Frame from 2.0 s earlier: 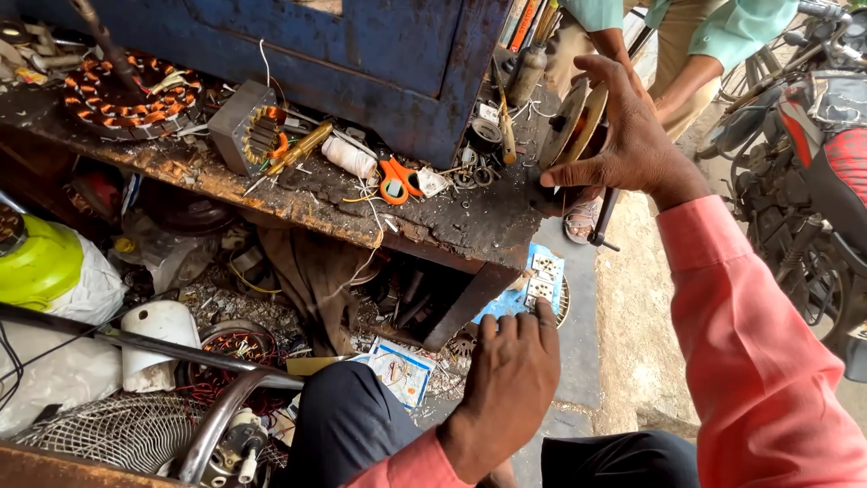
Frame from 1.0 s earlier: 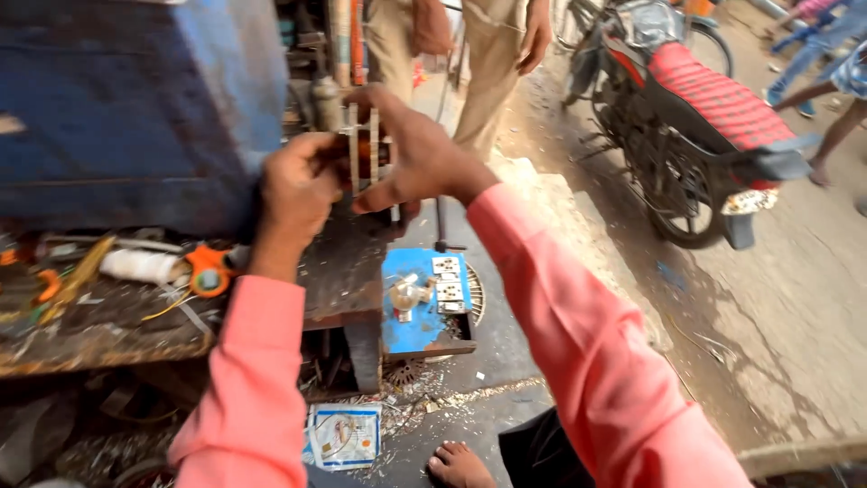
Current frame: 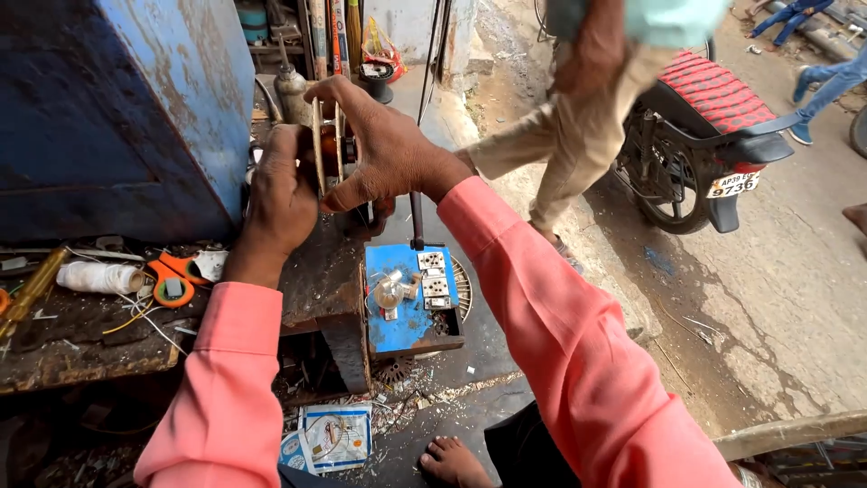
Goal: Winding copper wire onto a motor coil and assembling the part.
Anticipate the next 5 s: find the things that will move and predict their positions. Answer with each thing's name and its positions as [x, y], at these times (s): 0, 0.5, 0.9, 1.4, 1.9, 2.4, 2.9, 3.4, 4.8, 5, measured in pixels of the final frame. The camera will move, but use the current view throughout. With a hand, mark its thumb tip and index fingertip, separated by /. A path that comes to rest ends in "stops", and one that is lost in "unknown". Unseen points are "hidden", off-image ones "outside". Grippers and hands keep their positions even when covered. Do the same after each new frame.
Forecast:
off-white round winding disc: [318, 146] [317, 150] [319, 152] [319, 149] [315, 133] [309, 140] [303, 141] [246, 157] outside outside
off-white round winding disc: [339, 141] [336, 148] [340, 148] [339, 144] [338, 133] [334, 139] [326, 137] [276, 151] outside outside
copper wire coil on red former: [329, 146] [327, 150] [329, 154] [329, 152] [327, 143] [324, 145] [317, 144] [268, 158] hidden outside
left hand: [314, 151]/[312, 133] [310, 141]/[315, 144] [292, 141]/[297, 159] [300, 147]/[306, 140] [292, 230]/[288, 230] [305, 234]/[283, 209] [291, 202]/[285, 196] [241, 240]/[240, 217] outside/[457, 432] outside/[451, 418]
right hand: [331, 205]/[313, 93] [328, 213]/[313, 100] [329, 214]/[313, 103] [330, 210]/[313, 99] [325, 206]/[308, 92] [327, 210]/[302, 100] [316, 207]/[292, 95] [281, 219]/[240, 103] outside/[518, 445] outside/[538, 446]

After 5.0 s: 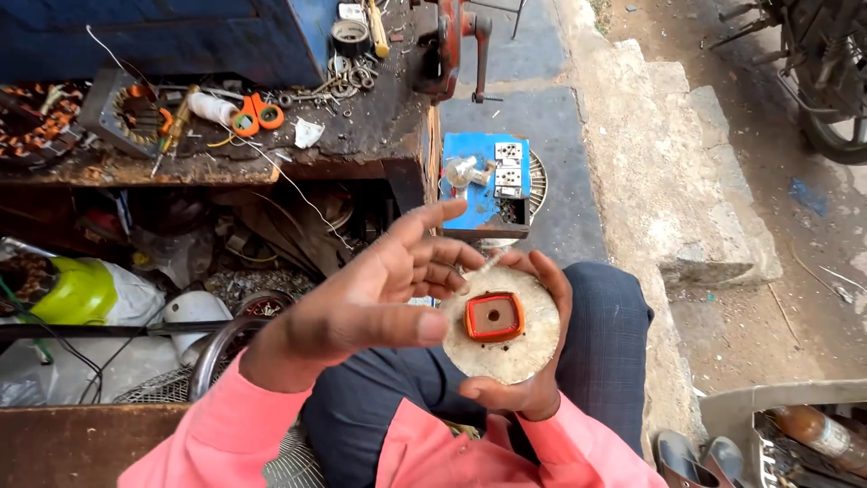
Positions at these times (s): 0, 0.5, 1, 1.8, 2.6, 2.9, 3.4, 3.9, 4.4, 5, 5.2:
off-white round winding disc: [477, 275] [262, 105] [367, 116] [347, 111] hidden hidden hidden hidden hidden hidden hidden
off-white round winding disc: [501, 327] [509, 330] [507, 332] [477, 329] [366, 103] stops
copper wire coil on red former: [494, 316] [504, 321] [499, 322] [442, 320] [268, 206] [312, 217] [419, 301] [446, 290] [468, 281] [489, 272] [481, 272]
left hand: [444, 330]/[462, 205] [199, 113]/[283, 34] [410, 149]/[363, 63] [447, 347]/[427, 253] [234, 220]/[242, 145] [301, 245]/[279, 159] [408, 312]/[395, 234] [424, 316]/[428, 246] [258, 275]/[207, 201] [379, 260]/[364, 228] [392, 269]/[382, 241]
right hand: [470, 391]/[539, 254] [479, 399]/[549, 256] [476, 398]/[544, 261] [427, 413]/[489, 264] [335, 136]/[379, 60] [372, 157]/[383, 147] [445, 289]/[433, 276] [456, 294]/[461, 296] [493, 278]/[495, 277] [514, 269]/[517, 269] [508, 270]/[511, 270]

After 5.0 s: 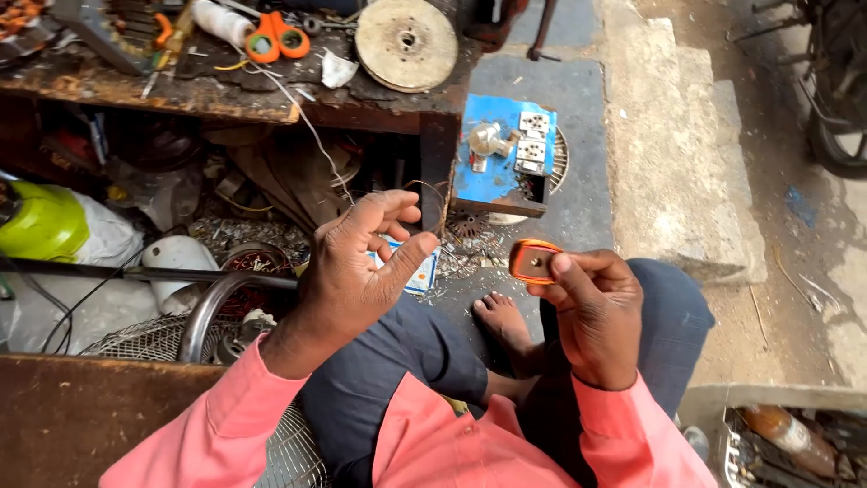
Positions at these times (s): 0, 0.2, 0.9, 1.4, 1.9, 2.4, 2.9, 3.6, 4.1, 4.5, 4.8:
copper wire coil on red former: [536, 262] [529, 261] [511, 271] [507, 271] [503, 273] [501, 272] [515, 269] [529, 269] [520, 272] [517, 300] [548, 277]
left hand: [431, 240]/[415, 200] [442, 252]/[434, 218] [497, 312]/[517, 289] [506, 320]/[535, 275] [504, 327]/[518, 297] [509, 319]/[514, 299] [509, 321]/[519, 299] [426, 251]/[412, 247] [443, 245]/[439, 241] [379, 197]/[376, 196] [383, 340]/[381, 332]
right hand: [567, 263]/[569, 263] [560, 263]/[563, 263] [537, 270]/[541, 273] [534, 271]/[535, 272] [528, 273]/[531, 274] [530, 272]/[529, 271] [532, 272]/[538, 269] [556, 274]/[561, 270] [548, 278]/[553, 277] [543, 297]/[550, 294] [574, 284]/[580, 280]

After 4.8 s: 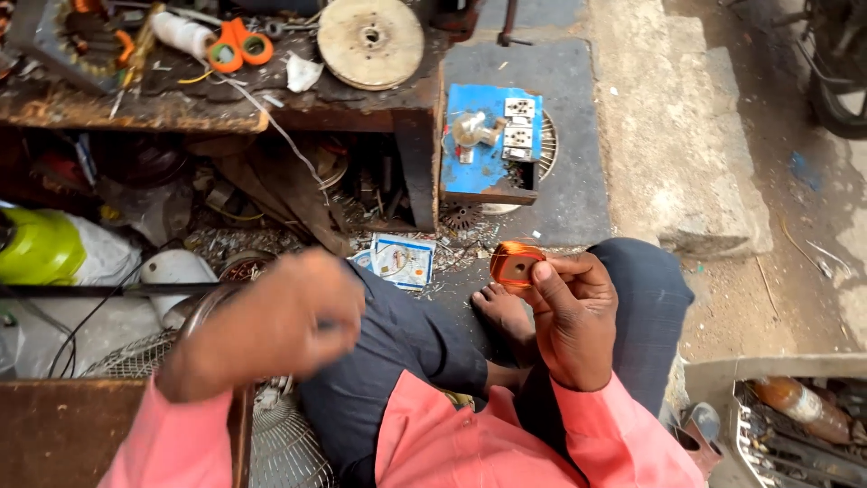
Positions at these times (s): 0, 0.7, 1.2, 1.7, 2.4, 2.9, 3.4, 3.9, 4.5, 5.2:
copper wire coil on red former: [518, 266] [513, 268] [510, 278] [567, 305] [560, 314] [556, 316] [554, 316] [552, 330] [536, 323] [528, 316]
left hand: [352, 340]/[350, 333] [416, 335]/[379, 291] [487, 309]/[462, 287] [543, 315]/[504, 246] [541, 325]/[494, 251] [542, 329]/[471, 247] [542, 340]/[461, 265] [520, 331]/[498, 276] [509, 330]/[478, 276] [500, 325]/[462, 276]
right hand: [542, 271]/[549, 266] [537, 275]/[546, 271] [534, 292]/[543, 287] [584, 325]/[603, 324] [578, 333]/[597, 327] [580, 337]/[597, 330] [583, 328]/[598, 325] [577, 341]/[571, 308] [552, 324]/[557, 307] [550, 321]/[555, 302]

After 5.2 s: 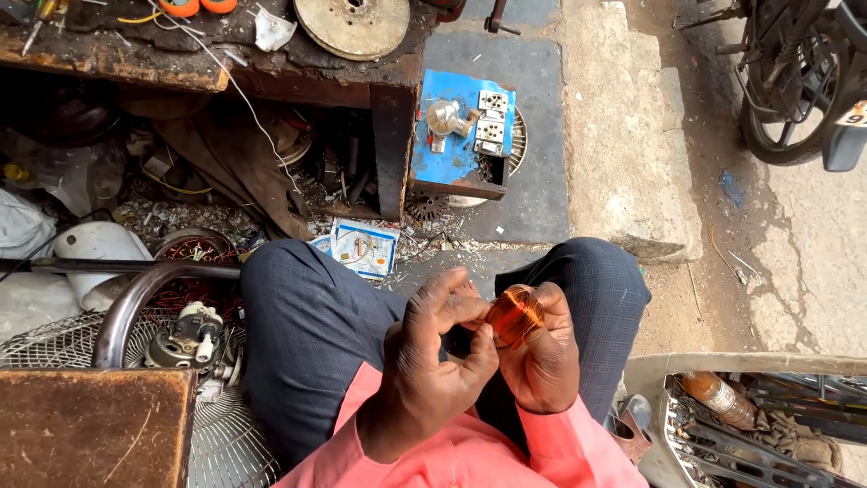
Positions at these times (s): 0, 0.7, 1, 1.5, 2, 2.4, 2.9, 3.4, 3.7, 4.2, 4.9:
copper wire coil on red former: [513, 316] [510, 315] [503, 317] [505, 324] [500, 329] [510, 312] stops
left hand: [486, 324]/[453, 269] [486, 319]/[457, 256] [476, 307]/[445, 256] [484, 300]/[462, 253] [481, 295]/[461, 251] [497, 348]/[444, 285] [496, 327]/[458, 275] [502, 331]/[441, 261] [498, 330]/[444, 270] [500, 331]/[442, 268] [497, 323]/[456, 284]
right hand: [532, 322]/[538, 303] [525, 316]/[533, 300] [520, 320]/[526, 304] [522, 321]/[527, 311] [522, 323]/[528, 316] [532, 326]/[545, 320] [527, 335]/[543, 333] stops

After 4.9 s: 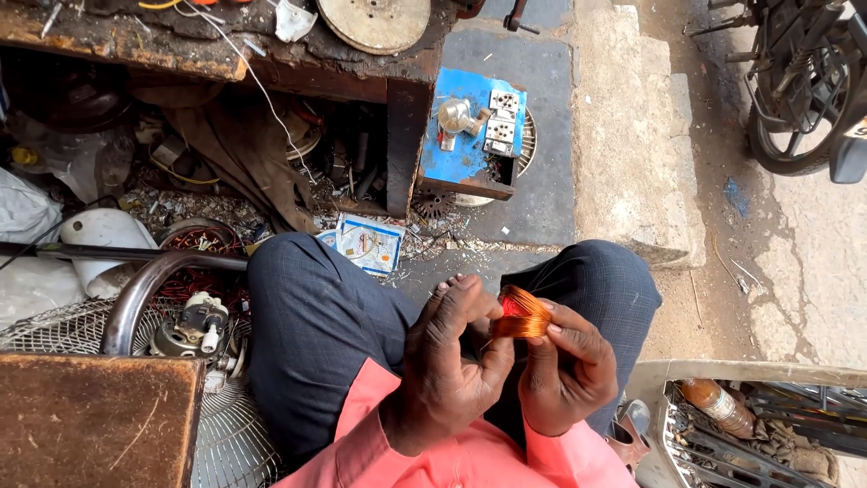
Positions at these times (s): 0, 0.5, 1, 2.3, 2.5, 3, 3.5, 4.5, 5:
copper wire coil on red former: [520, 314] [521, 314] [526, 316] [520, 337] [517, 342] [510, 341] [521, 353] [506, 342] [509, 339]
left hand: [507, 322]/[471, 281] [498, 318]/[492, 304] [515, 340]/[510, 321] [497, 334]/[483, 270] [493, 344]/[489, 287] [487, 342]/[495, 321] [480, 351]/[495, 332] [477, 359]/[500, 312] [480, 356]/[498, 311]
right hand: [540, 331]/[555, 330] [533, 334]/[547, 334] [542, 335]/[553, 336] [535, 343]/[530, 317] [544, 347]/[524, 313] [522, 342]/[519, 316] [524, 331]/[515, 322] [524, 343]/[513, 316] [532, 341]/[513, 315]

